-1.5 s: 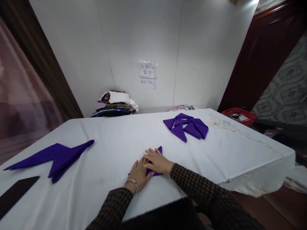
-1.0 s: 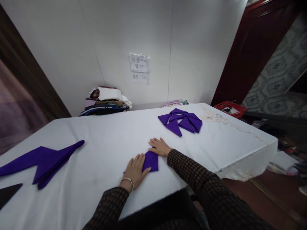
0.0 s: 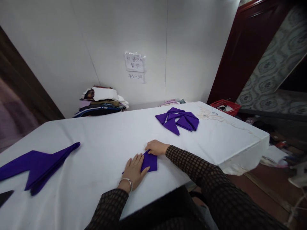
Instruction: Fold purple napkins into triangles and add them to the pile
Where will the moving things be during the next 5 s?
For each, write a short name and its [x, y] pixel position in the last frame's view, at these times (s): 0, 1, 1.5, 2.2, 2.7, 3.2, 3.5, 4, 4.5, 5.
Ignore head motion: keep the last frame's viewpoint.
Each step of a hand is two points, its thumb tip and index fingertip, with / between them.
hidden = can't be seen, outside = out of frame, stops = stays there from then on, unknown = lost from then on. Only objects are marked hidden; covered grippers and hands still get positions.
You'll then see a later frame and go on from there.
purple napkin: [149, 162] [156, 156] [170, 143] [189, 141] [185, 133] stops
left hand: [148, 167]/[144, 156] [151, 152]/[150, 155] [167, 142]/[164, 144] [177, 148]/[175, 145] [176, 150]/[176, 150] [175, 150]/[175, 150] [175, 150]/[175, 150] [175, 151]/[175, 150] [163, 158]/[167, 158] [158, 158]/[161, 158]
right hand: [148, 153]/[146, 151] [160, 148]/[157, 140] [173, 143]/[172, 136] [191, 139]/[187, 133] [185, 131]/[182, 129] [191, 127]/[189, 124] [189, 138]/[190, 131] [184, 140]/[183, 135] [183, 145]/[182, 137] [182, 148]/[179, 140]

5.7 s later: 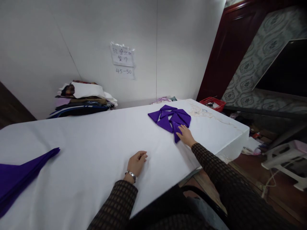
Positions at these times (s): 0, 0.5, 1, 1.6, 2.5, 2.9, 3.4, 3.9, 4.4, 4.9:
purple napkin: [25, 176] [25, 176] [25, 176] [25, 176] [25, 176] [25, 176] [29, 177] [40, 172] [132, 156] [133, 153]
left hand: [146, 154]/[147, 153] [146, 155]/[147, 155] [146, 155]/[147, 155] [147, 155]/[148, 154] [144, 154]/[146, 152] [132, 159]/[135, 154] [43, 185]/[42, 174] outside/[2, 181] [150, 162]/[150, 148] [142, 163]/[140, 150]
right hand: [177, 133]/[177, 127] [172, 131]/[172, 128] [170, 129]/[170, 126] [168, 137]/[170, 131] [152, 152]/[150, 143] [135, 163]/[131, 151] [136, 167]/[133, 162] [136, 167]/[133, 162] [142, 156]/[139, 143] unknown

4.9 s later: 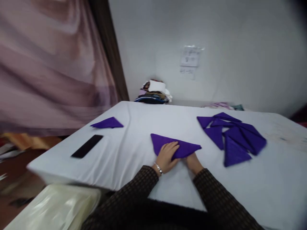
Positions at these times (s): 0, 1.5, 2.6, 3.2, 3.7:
left hand: [179, 159]/[181, 146] [165, 147]/[164, 148] [155, 145]/[157, 144] [155, 142]/[155, 141] [152, 142]/[151, 144]

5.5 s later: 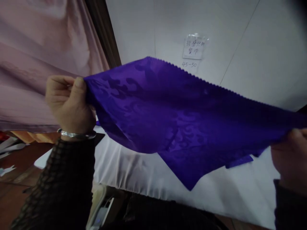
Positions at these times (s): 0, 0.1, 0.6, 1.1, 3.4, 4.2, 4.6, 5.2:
purple napkin: [182, 121] [176, 115] [169, 134] [166, 139] [175, 163] [179, 154] stops
left hand: [84, 78]/[84, 83] [100, 75]/[99, 80] [134, 107]/[133, 111] [135, 140]/[132, 136] [132, 132]/[135, 131] [144, 130]/[144, 132] [147, 131]/[146, 130] [147, 129]/[146, 127]

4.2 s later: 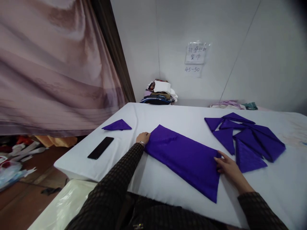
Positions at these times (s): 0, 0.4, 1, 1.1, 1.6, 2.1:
left hand: [150, 134]/[150, 135] [153, 134]/[152, 134] [153, 132]/[152, 130] [154, 131]/[153, 129] [153, 131]/[153, 129] [157, 126]/[157, 126]
right hand: [214, 158]/[215, 151] [212, 156]/[215, 149] [216, 156]/[218, 150] [216, 156]/[218, 150] [216, 156]/[219, 149] [219, 155]/[222, 149]

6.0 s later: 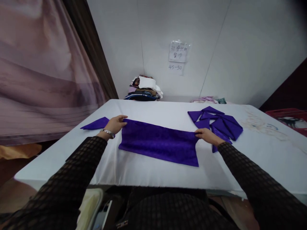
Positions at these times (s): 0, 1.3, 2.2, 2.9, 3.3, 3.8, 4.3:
purple napkin: [160, 142] [166, 111] [167, 146] [163, 145] [165, 145] [163, 146] [170, 144]
left hand: [130, 122]/[129, 117] [124, 105]/[125, 104] [126, 159]/[132, 156] [152, 137]/[149, 131] [151, 136]/[149, 130] [161, 135]/[161, 129] [161, 135]/[160, 130]
right hand: [195, 136]/[194, 136] [208, 110]/[204, 108] [205, 161]/[200, 157] [169, 136]/[171, 130] [181, 134]/[182, 129] [159, 136]/[161, 130] [187, 133]/[189, 128]

